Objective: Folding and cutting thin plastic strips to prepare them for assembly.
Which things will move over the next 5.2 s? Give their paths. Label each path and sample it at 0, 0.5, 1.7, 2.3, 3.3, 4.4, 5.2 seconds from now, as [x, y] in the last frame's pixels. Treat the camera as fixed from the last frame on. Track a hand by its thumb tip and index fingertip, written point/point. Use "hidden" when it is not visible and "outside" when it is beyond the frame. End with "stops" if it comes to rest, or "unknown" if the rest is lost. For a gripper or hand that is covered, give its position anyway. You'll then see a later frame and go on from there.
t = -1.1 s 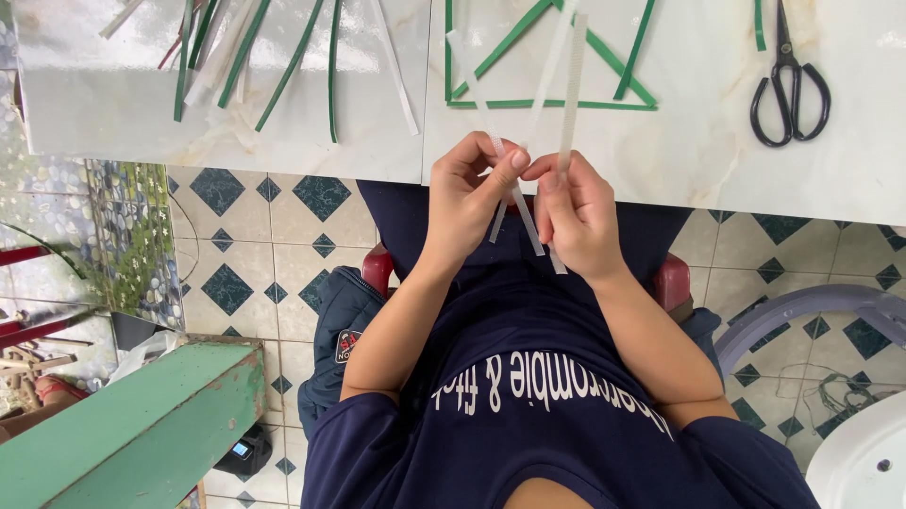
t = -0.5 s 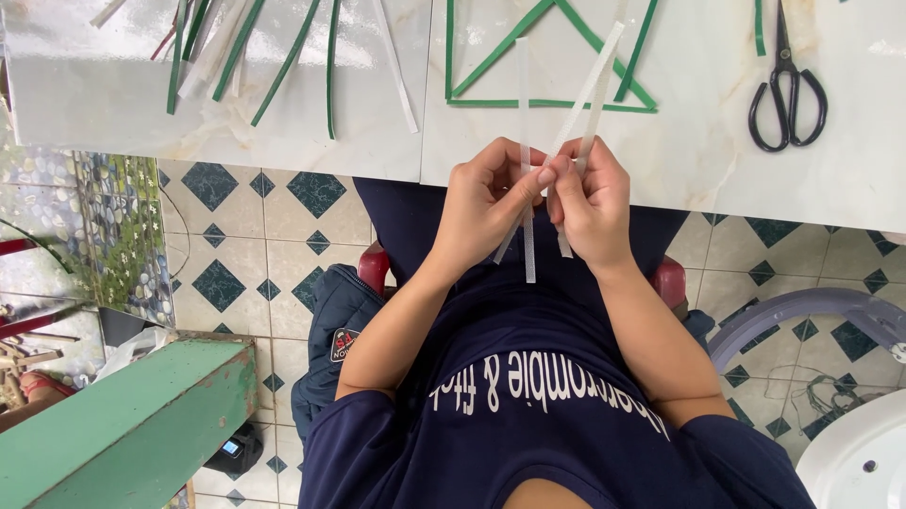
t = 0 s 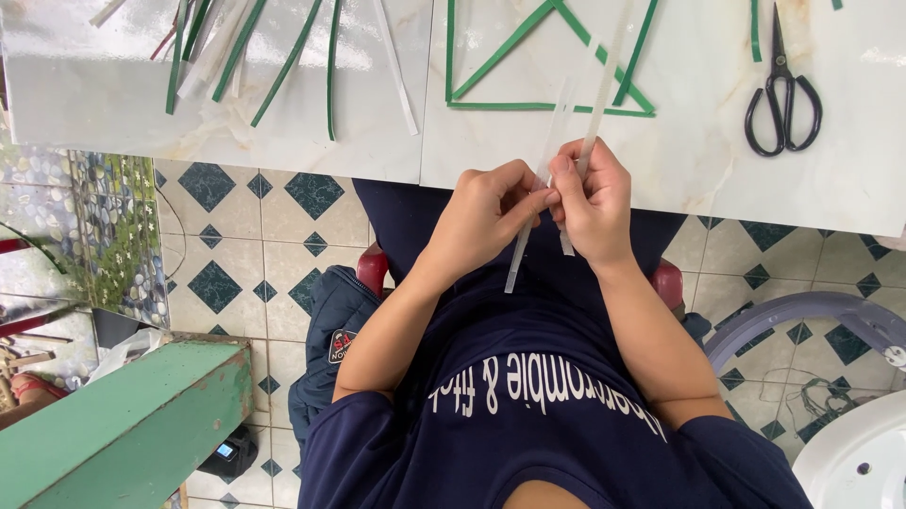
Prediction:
bunch of translucent white plastic strips: [566, 148] [526, 138] [457, 98] [459, 98] [546, 119] [559, 134] [516, 135]
green plastic strip: [640, 42] [640, 42] [660, 53] [674, 52] [676, 27] stops
left hand: [555, 193]/[542, 198] [530, 158]/[523, 157] [456, 112]/[474, 125] [459, 114]/[474, 129] [532, 146]/[549, 141] [546, 153]/[551, 140] [516, 129]/[522, 133]
right hand: [563, 155]/[554, 170] [523, 182]/[523, 173] [659, 36]/[684, 58] [682, 23]/[704, 33] [535, 186]/[526, 200] [565, 163]/[553, 168] [573, 156]/[547, 176]

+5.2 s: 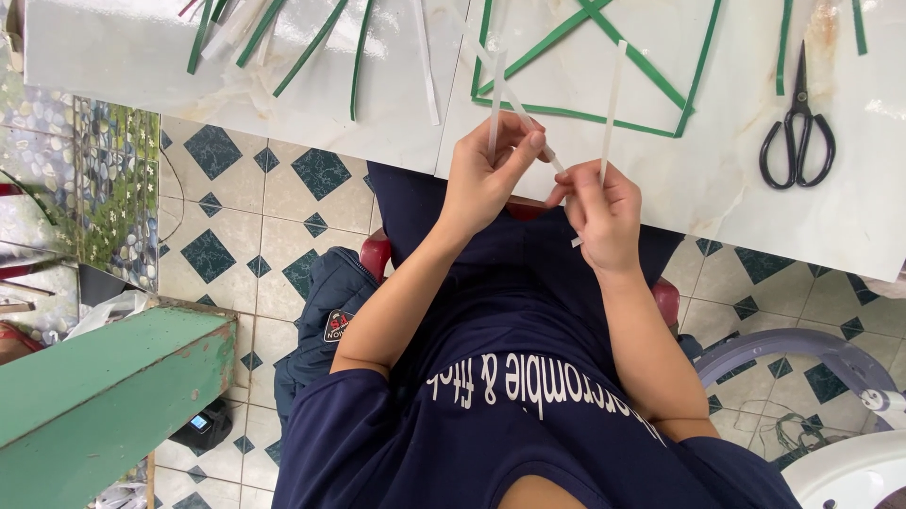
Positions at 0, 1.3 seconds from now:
bunch of translucent white plastic strips: [538, 139] [602, 178]
left hand: [541, 132]/[545, 137] [588, 212]/[604, 218]
right hand: [591, 166]/[562, 182] [679, 148]/[637, 178]

